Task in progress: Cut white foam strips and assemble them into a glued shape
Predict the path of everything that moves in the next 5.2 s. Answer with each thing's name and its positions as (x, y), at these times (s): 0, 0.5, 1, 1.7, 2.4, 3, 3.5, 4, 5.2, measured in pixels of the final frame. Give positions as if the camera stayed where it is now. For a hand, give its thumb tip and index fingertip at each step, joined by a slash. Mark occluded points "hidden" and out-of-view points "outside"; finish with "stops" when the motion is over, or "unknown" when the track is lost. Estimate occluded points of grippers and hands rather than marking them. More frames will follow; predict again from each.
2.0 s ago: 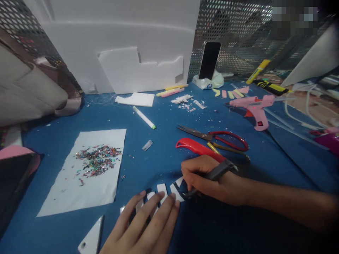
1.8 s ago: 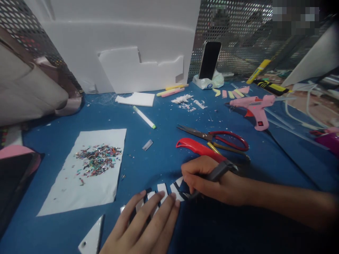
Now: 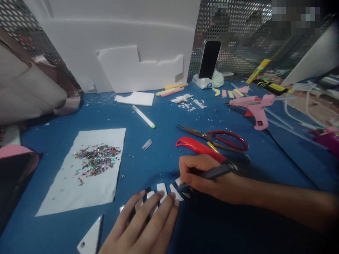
gray craft knife: (209, 174) (209, 174) (208, 174) (208, 174) (213, 176) (217, 174) (220, 175) (212, 181) (210, 180)
left hand: (169, 238)/(177, 207) (168, 236)/(177, 207) (166, 231)/(178, 206) (165, 230)/(177, 206) outside/(178, 207) (164, 241)/(174, 209) (164, 234)/(176, 207) (161, 232)/(175, 209) (162, 236)/(175, 208)
right hand: (177, 181)/(191, 185) (177, 178)/(193, 185) (178, 175)/(192, 184) (178, 178)/(187, 179) (186, 172)/(179, 173) (191, 173)/(179, 171) (190, 174)/(193, 186) (182, 188)/(198, 190) (180, 191)/(199, 192)

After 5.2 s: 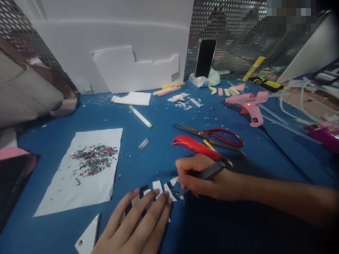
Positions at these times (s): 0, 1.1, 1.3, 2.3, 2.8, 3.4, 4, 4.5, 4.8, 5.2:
right hand: (175, 188)/(194, 188) (176, 184)/(192, 187) (176, 184)/(192, 187) (175, 182)/(194, 187) stops

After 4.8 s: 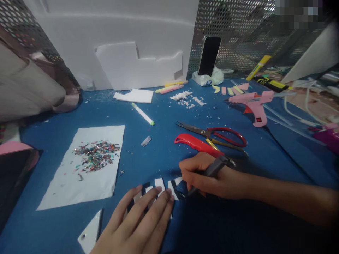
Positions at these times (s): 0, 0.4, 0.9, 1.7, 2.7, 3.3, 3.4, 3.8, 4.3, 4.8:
left hand: (161, 233)/(172, 202) (163, 234)/(173, 203) (162, 233)/(173, 202) (166, 239)/(173, 202) (163, 235)/(173, 202) (164, 236)/(172, 202) (163, 236)/(173, 203) (164, 235)/(173, 202) (160, 230)/(173, 202) (161, 231)/(172, 202)

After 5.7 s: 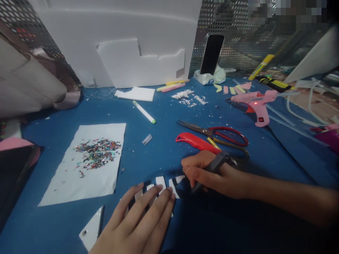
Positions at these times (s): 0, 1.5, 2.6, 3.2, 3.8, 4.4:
gray craft knife: (209, 169) (206, 172) (204, 170) (205, 167) (212, 164) (214, 157)
red utility knife: (202, 144) (202, 144) (202, 144) (202, 144) (202, 144) (203, 137)
left hand: (162, 227)/(173, 200) (161, 225)/(173, 201) (160, 225)/(173, 200) (162, 228)/(173, 200) (165, 234)/(175, 200) (166, 233)/(173, 204)
right hand: (182, 173)/(197, 186) (180, 184)/(193, 185) (178, 180)/(187, 181) (185, 170)/(179, 167) (190, 154)/(193, 170) (189, 156)/(198, 170)

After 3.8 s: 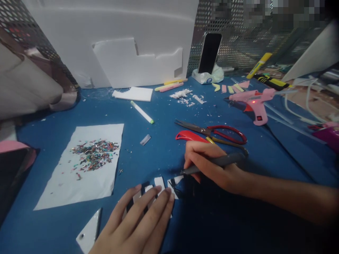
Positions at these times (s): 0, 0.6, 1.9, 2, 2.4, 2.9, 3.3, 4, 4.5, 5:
gray craft knife: (211, 164) (212, 157) (198, 155) (200, 155) (203, 160) (203, 162) (202, 164) (200, 164) (200, 163) (198, 160)
red-handled scissors: (209, 131) (209, 129) (210, 122) stops
red utility knife: (199, 139) (201, 137) (206, 131) stops
left hand: (164, 236)/(173, 201) (165, 235)/(172, 205) outside/(176, 204) outside/(176, 205) outside/(174, 201) (166, 237)/(175, 199) (164, 233)/(174, 200) (171, 248)/(174, 200) (167, 235)/(174, 200) (166, 235)/(174, 201)
right hand: (188, 154)/(192, 170) (187, 156)/(197, 170) (175, 145)/(182, 161) (176, 146)/(183, 164) (180, 154)/(191, 170) (177, 159)/(192, 172) (177, 160)/(196, 168) (177, 162)/(196, 171) (175, 160)/(192, 173) (175, 158)/(188, 172)

